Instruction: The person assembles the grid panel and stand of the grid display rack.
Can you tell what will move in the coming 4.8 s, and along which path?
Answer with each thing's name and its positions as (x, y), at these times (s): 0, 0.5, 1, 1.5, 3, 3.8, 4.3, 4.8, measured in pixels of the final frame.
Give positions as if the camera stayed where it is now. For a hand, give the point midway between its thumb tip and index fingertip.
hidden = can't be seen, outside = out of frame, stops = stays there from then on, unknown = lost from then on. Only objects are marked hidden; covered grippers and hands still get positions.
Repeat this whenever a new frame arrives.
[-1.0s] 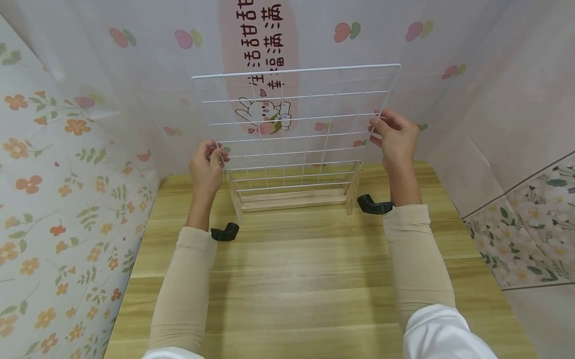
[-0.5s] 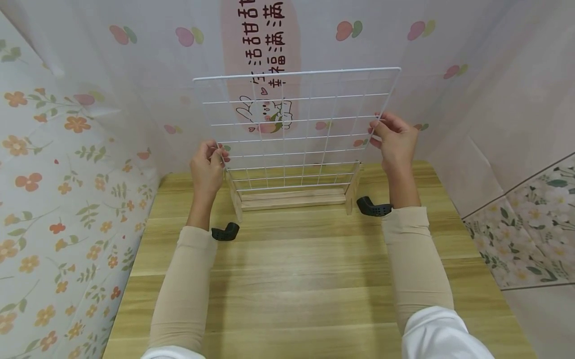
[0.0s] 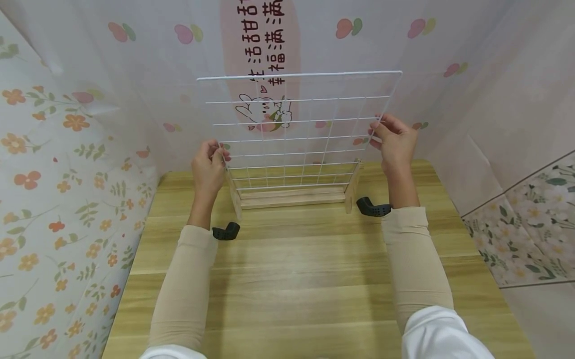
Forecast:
white wire grid panel: (297, 133) (297, 136) (297, 138) (296, 141) (294, 150) (296, 155) stops
left hand: (223, 148) (224, 151) (225, 152) (226, 153) (216, 127) (218, 132) stops
right hand: (378, 118) (376, 121) (374, 123) (373, 126) (369, 132) (375, 122) stops

